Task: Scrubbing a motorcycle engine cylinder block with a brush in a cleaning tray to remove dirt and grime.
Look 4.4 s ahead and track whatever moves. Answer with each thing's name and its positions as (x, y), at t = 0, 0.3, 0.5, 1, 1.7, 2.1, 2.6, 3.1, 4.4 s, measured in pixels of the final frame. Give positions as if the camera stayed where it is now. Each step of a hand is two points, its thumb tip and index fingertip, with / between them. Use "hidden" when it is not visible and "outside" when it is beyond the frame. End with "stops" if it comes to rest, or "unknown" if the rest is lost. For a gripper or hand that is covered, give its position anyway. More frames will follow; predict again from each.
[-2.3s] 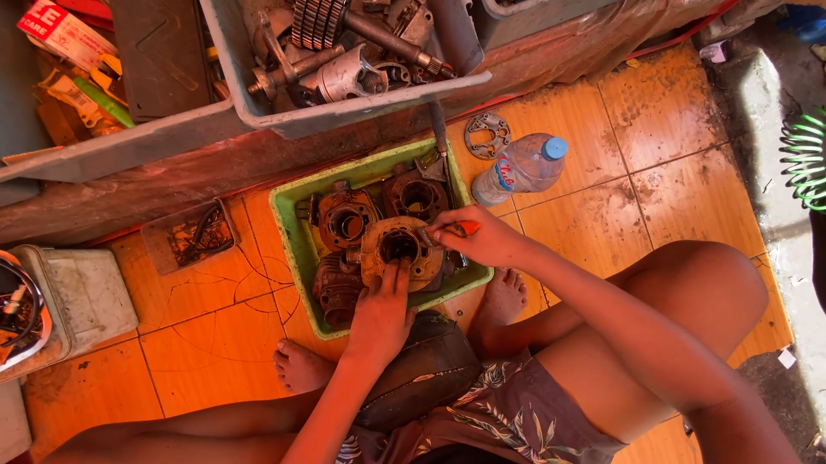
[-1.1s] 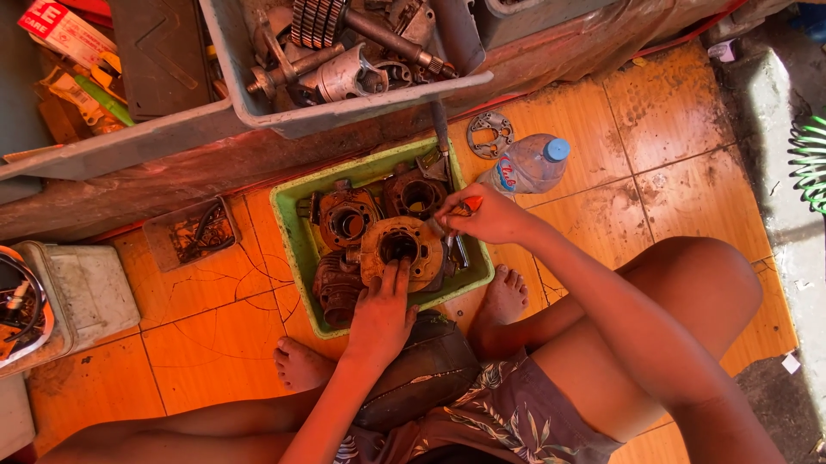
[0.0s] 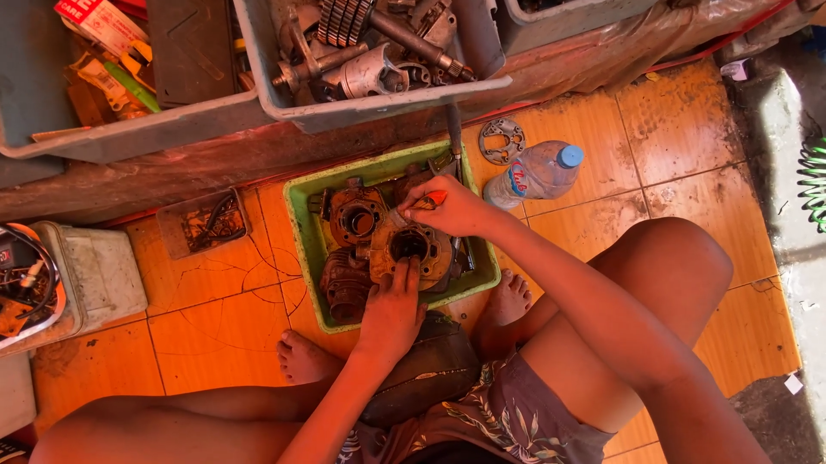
orange-handled brush: (419, 204) (415, 202) (412, 201) (418, 194) (401, 216) (377, 238) stops
right hand: (408, 209)/(402, 210) (402, 212)/(406, 198) (398, 209)/(400, 204) (406, 202)/(407, 202) (395, 219)/(393, 216) (366, 249)/(367, 249) (382, 226)/(383, 225) (374, 245)/(386, 244) (365, 246)/(369, 241)

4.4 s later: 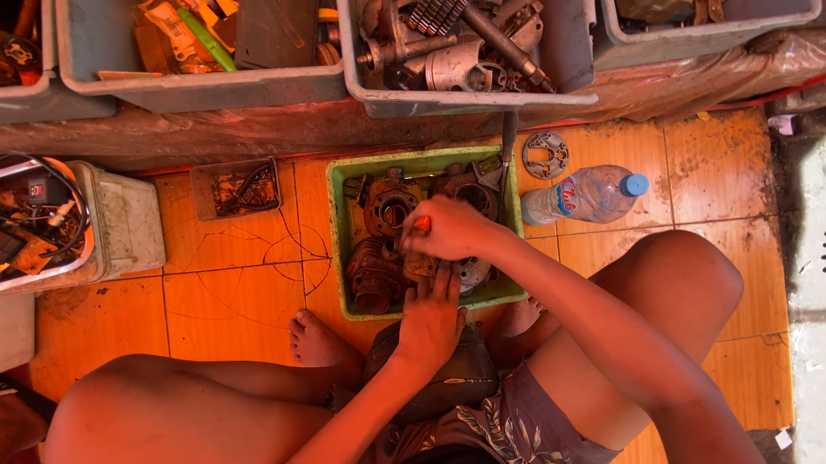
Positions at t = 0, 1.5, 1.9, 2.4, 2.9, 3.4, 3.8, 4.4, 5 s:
orange-handled brush: (418, 231) (407, 236) (398, 255) (409, 234) (410, 225) (485, 174) (491, 225) (501, 279) (497, 255)
left hand: (463, 308)/(458, 261) (466, 308)/(464, 263) (463, 308)/(460, 272) (464, 305)/(462, 262) (466, 305)/(462, 261) (461, 288)/(443, 256) (400, 225)/(389, 237) (390, 228)/(376, 239) (392, 224)/(390, 229)
right hand: (405, 240)/(407, 235) (394, 249)/(394, 247) (391, 249)/(410, 254) (404, 240)/(413, 243) (401, 228)/(401, 230) (461, 164)/(471, 200) (478, 226)/(489, 243) (468, 219)/(481, 241) (464, 238)/(477, 258)

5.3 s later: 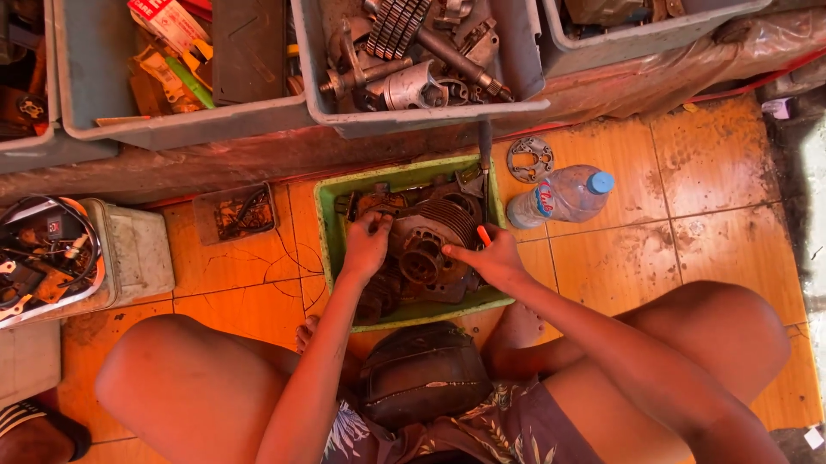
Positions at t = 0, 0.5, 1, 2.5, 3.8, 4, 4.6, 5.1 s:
orange-handled brush: (489, 245) (469, 268) (453, 282) (420, 198) (409, 214) (416, 220) (420, 273) (447, 271)
finned engine cylinder block: (432, 245) (427, 246) (421, 257) (427, 259) (427, 261) (429, 265) (421, 267) (421, 268)
left hand: (385, 217)/(390, 223) (393, 206)/(392, 227) (397, 212)/(379, 218) (361, 204)/(378, 221) (357, 205)/(376, 212) (356, 204)/(385, 218) (380, 194)/(385, 205) (380, 210)/(385, 225)
right hand: (446, 243)/(474, 249) (434, 276)/(468, 245) (424, 297)/(459, 249) (405, 194)/(416, 200) (402, 213)/(405, 209) (411, 220)/(417, 225) (408, 276)/(429, 282) (438, 271)/(446, 283)

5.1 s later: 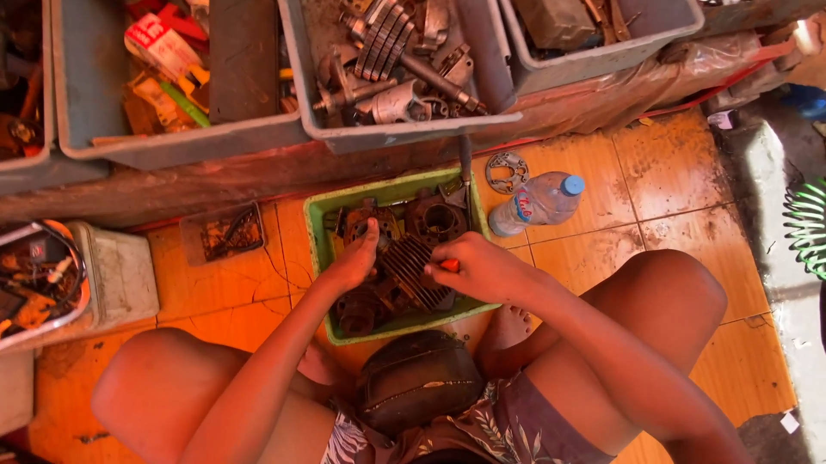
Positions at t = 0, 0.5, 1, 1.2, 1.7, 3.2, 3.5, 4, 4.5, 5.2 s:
orange-handled brush: (441, 267) (429, 286) (410, 301) (407, 295) (415, 292) (408, 292) (409, 292) (411, 297) (412, 303) (417, 293)
left hand: (374, 216)/(376, 233) (365, 212)/(368, 228) (367, 211)/(372, 229) (373, 211)/(373, 226) (373, 208)/(371, 227) (369, 209)/(374, 224) (379, 212)/(380, 228) (387, 215)/(378, 227) stops
right hand: (433, 267)/(441, 279) (429, 290)/(424, 290) (409, 307)/(415, 308) (406, 301)/(409, 299) (413, 297)/(417, 304) (402, 289)/(404, 293) (405, 294)/(412, 300) (411, 303)/(419, 308) (409, 310)/(403, 301) (411, 295)/(417, 300)

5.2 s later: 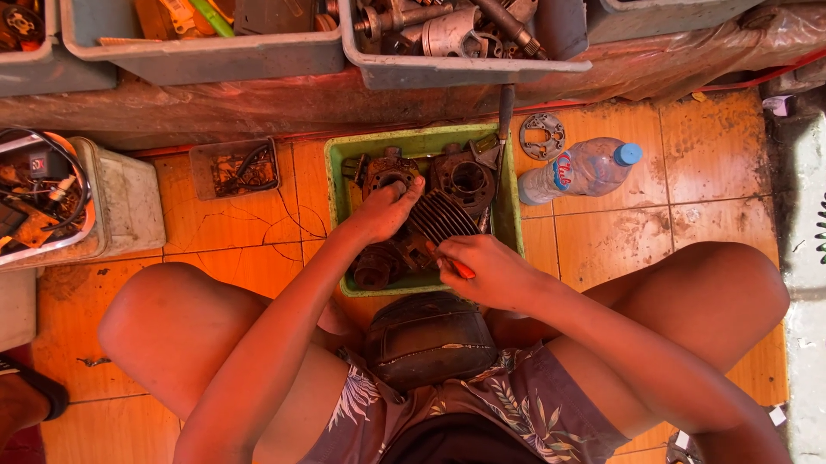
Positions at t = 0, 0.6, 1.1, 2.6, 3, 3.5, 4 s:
orange-handled brush: (447, 260) (444, 274) (434, 264) (440, 287) (456, 289) (483, 266) (479, 265)
left hand: (427, 175)/(403, 185) (425, 177)/(402, 186) (422, 175)/(399, 186) (416, 172)/(396, 187) (410, 169)/(389, 184) (392, 166)/(374, 185) (405, 171)/(380, 183)
right hand: (440, 262)/(445, 269) (445, 277)/(456, 290) (433, 268)/(433, 272) (439, 308)/(446, 302) (455, 294)/(460, 293) (482, 274)/(474, 269) (477, 271)/(469, 267)

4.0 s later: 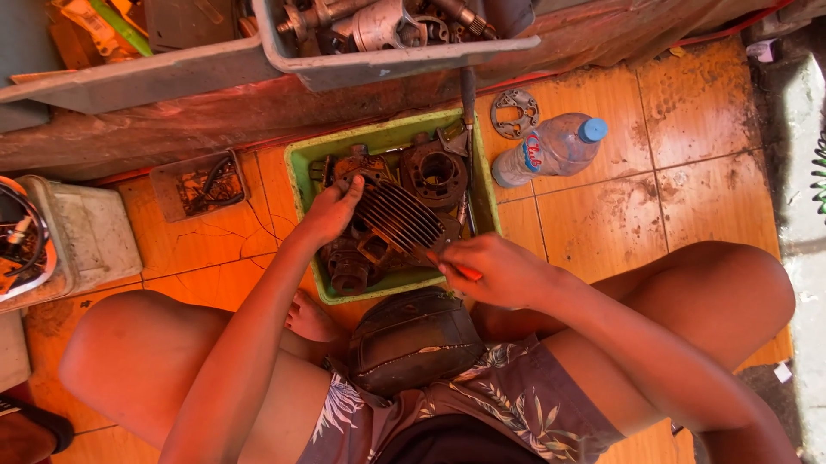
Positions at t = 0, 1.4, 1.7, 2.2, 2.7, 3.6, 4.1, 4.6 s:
orange-handled brush: (448, 264) (448, 278) (451, 273) (464, 250) (480, 262) (475, 270) (454, 225) (423, 250)
left hand: (368, 173)/(351, 185) (381, 190)/(344, 186) (383, 190)/(347, 187) (383, 191)/(343, 187) (382, 191)/(344, 188) (387, 193)/(347, 190) (388, 198)/(349, 197) (367, 196)/(359, 195)
right hand: (445, 271)/(438, 267) (450, 295)/(455, 290) (457, 289)/(457, 282) (468, 268)/(462, 259) (478, 267)/(474, 262) (477, 279)/(475, 276) (449, 230)/(456, 235) (422, 253)/(427, 263)

